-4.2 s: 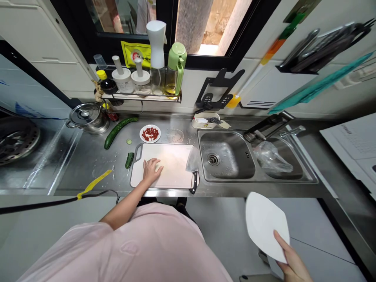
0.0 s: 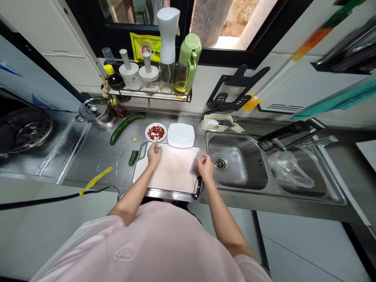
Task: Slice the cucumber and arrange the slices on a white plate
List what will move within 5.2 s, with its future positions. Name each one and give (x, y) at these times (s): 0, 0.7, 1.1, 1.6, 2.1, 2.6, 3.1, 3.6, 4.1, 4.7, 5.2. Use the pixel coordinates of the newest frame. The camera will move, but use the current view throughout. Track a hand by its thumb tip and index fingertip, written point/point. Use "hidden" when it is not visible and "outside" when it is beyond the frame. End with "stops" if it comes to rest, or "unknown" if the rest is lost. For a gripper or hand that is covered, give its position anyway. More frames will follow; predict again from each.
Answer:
black-handled cleaver: (196, 168) (197, 169) (197, 169) (199, 169) (197, 166) (174, 165) (166, 170) (165, 169) stops
short cucumber piece: (133, 157) (134, 155) (134, 155) (151, 159) (159, 166) stops
left hand: (160, 147)/(158, 142) (140, 156)/(133, 150) (137, 157)/(131, 153) (153, 162)/(151, 155) (160, 169)/(161, 162) (161, 166)/(163, 164) stops
right hand: (199, 158)/(202, 156) (197, 177)/(204, 172) (197, 179)/(204, 173) (199, 179)/(202, 177) (197, 176)/(198, 175) (181, 176)/(181, 175) (173, 180)/(173, 176) (174, 181)/(172, 179) (174, 182)/(171, 179) (173, 181)/(171, 180) (172, 177)/(170, 177)

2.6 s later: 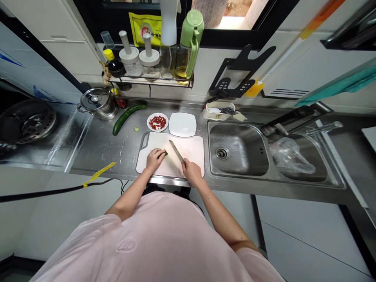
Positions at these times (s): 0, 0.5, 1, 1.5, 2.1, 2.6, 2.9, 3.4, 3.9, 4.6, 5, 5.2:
black-handled cleaver: (176, 153) (169, 157) (168, 157) (168, 156) (168, 156) (167, 154) (168, 155) (165, 152) stops
right hand: (183, 163)/(184, 163) (176, 166)/(175, 163) (177, 168)/(175, 166) (177, 169)/(174, 166) (176, 168)/(174, 167) (174, 164)/(172, 164) (175, 165)/(173, 165) (172, 161)/(171, 161) stops

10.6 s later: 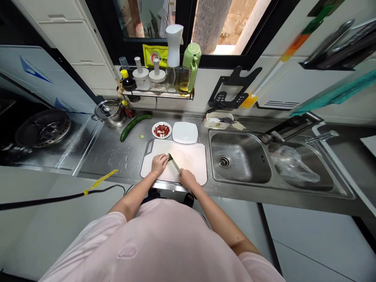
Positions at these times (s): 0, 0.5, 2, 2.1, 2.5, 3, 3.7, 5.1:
black-handled cleaver: (175, 164) (178, 162) (185, 160) (186, 160) (186, 161) (186, 160) (183, 159) (173, 159)
right hand: (182, 174)/(181, 174) (186, 171)/(185, 168) (193, 171)/(195, 163) (193, 171)/(195, 163) (194, 172)/(195, 164) (193, 171)/(195, 164) (191, 169)/(192, 164) (178, 168)/(179, 170)

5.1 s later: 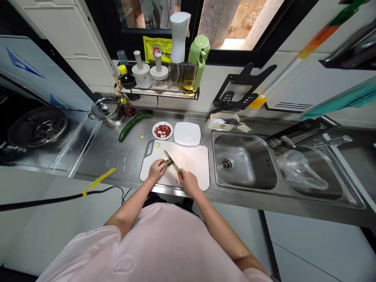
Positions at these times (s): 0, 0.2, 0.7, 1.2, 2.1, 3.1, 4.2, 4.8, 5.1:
right hand: (179, 173)/(180, 174) (180, 172)/(180, 173) (179, 172)/(180, 173) (179, 175)/(178, 174) (178, 173)/(176, 174) (178, 174)/(177, 174) (177, 172)/(176, 173) (178, 174)/(177, 175) (175, 170)/(174, 170)

